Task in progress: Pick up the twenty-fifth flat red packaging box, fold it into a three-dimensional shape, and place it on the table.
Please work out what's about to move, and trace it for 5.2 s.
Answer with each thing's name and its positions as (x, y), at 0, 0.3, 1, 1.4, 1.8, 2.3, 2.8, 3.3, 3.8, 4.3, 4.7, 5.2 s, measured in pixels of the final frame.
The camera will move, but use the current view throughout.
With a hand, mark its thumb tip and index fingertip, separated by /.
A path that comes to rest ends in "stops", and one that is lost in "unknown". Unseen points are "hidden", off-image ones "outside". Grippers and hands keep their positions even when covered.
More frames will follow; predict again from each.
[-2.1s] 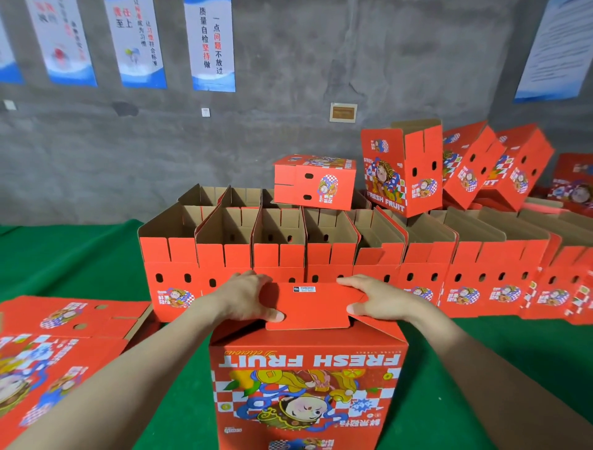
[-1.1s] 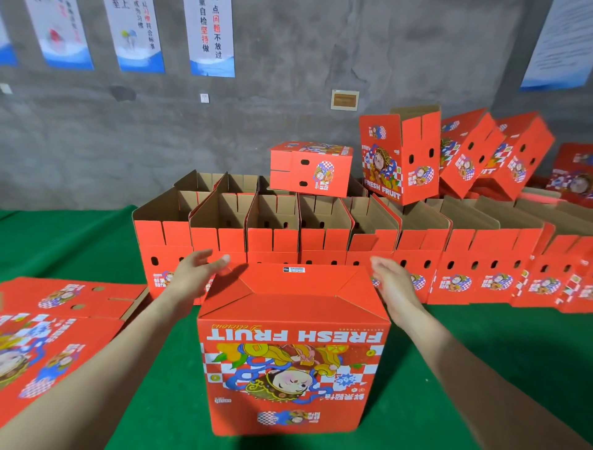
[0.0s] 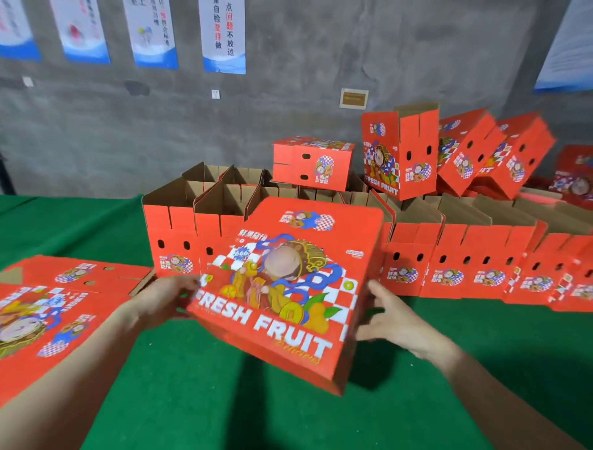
red fresh fruit cardboard box: (287, 283) (293, 302) (296, 322) (292, 288) (279, 212) hidden hidden hidden hidden hidden hidden (234, 156)
left hand: (198, 292)/(207, 293) (255, 293)/(243, 281) (286, 294)/(255, 263) (276, 228)/(246, 218) (220, 207)/(214, 192) unknown
right hand: (347, 338)/(346, 291) (331, 354)/(318, 324) (325, 390)/(295, 365) (321, 339)/(298, 320) (303, 269)/(285, 249) unknown

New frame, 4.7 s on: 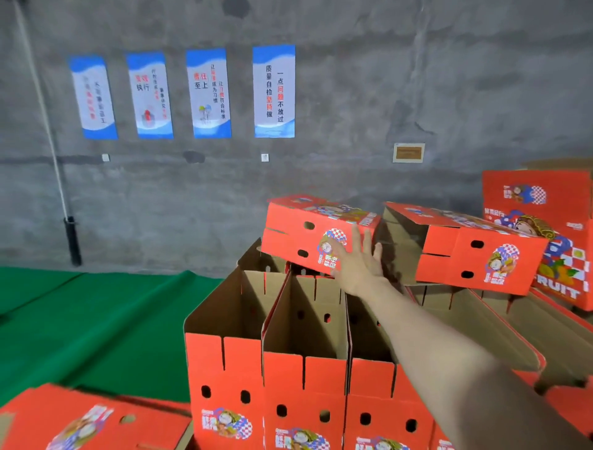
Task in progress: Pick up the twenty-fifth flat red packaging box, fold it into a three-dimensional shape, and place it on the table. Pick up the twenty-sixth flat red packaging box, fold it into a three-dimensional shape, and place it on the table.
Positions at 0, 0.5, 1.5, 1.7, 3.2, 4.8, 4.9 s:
red fresh fruit cardboard box: (93, 424) (93, 424) outside outside outside outside outside

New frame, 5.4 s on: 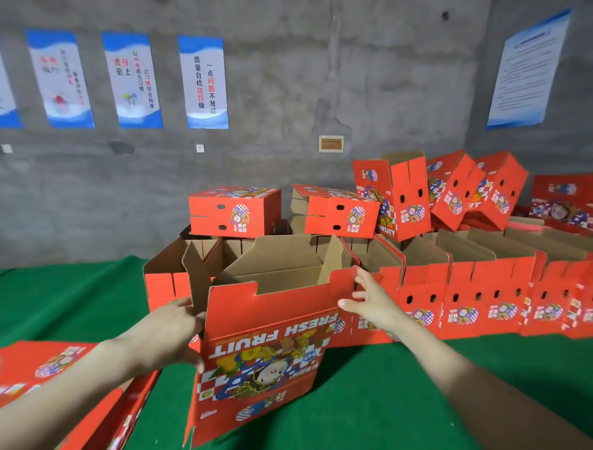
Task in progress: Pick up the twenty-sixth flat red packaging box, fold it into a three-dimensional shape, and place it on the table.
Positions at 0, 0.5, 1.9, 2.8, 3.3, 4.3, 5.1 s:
red fresh fruit cardboard box: (269, 339) (278, 349) (307, 371) (306, 376) (309, 379) (307, 374) (307, 392)
right hand: (336, 300)/(349, 268) (364, 289)/(357, 309) (363, 330)/(365, 313) (357, 331)/(353, 304) (353, 339)/(348, 308) (347, 337)/(336, 319) (335, 304)/(337, 303)

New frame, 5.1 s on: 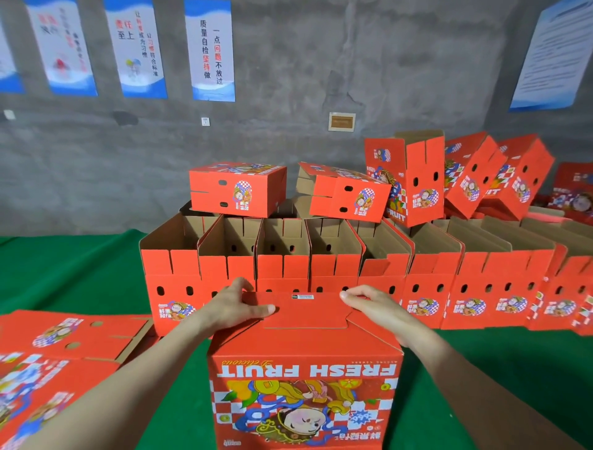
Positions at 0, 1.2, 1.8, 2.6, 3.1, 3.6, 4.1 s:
red fresh fruit cardboard box: (304, 380) (305, 386) (304, 385) (305, 363) (323, 346) (348, 345) (353, 373)
left hand: (274, 306)/(255, 291) (273, 321)/(253, 288) (218, 313)/(235, 349) (210, 366)/(229, 345) (219, 391)/(227, 370) (234, 344)/(240, 355) (346, 322)/(304, 314)
right hand: (338, 291)/(340, 290) (334, 323)/(353, 289) (387, 315)/(373, 338) (407, 406)/(395, 328) (402, 376)/(409, 325) (388, 416)/(383, 390) outside/(356, 423)

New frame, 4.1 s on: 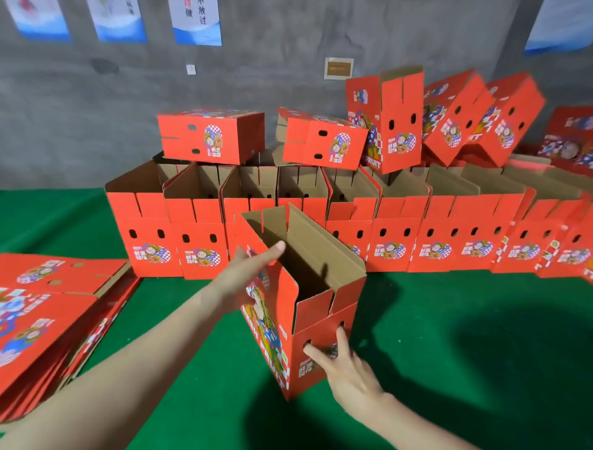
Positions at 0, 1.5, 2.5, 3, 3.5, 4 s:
red fresh fruit cardboard box: (298, 297) (283, 122) (276, 125) (285, 72) (278, 72) (279, 97)
left hand: (284, 247)/(257, 247) (228, 154)/(235, 148) (221, 188)/(226, 194) (223, 188)/(227, 192) (223, 181)/(224, 177) (225, 185)/(226, 181)
right hand: (337, 370)/(302, 340) (299, 168)/(287, 145) (281, 153)/(269, 132) (284, 102)/(278, 75) (266, 87)/(280, 65) (263, 105)/(274, 89)

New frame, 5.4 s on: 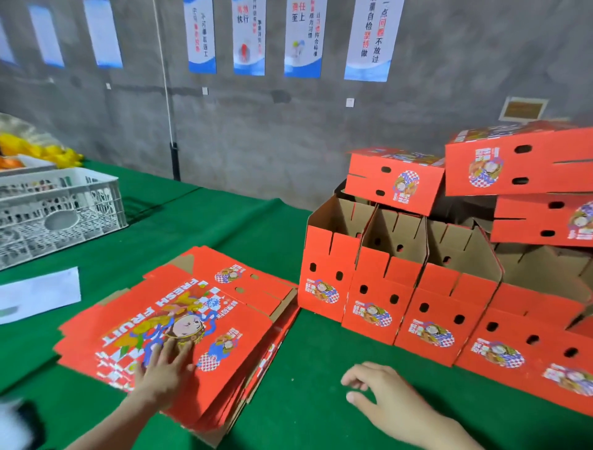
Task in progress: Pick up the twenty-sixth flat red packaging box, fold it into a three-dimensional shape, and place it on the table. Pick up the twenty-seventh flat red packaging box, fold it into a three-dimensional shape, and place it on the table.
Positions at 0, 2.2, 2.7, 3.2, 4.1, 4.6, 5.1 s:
red fresh fruit cardboard box: (181, 325) (542, 358) (469, 338) (473, 365) (524, 389) (525, 404) (527, 449)
left hand: (197, 359)/(191, 334) outside (513, 276)/(532, 240) (478, 282)/(479, 247) (443, 303)/(445, 284) (510, 331)/(451, 307) (505, 375)/(454, 361)

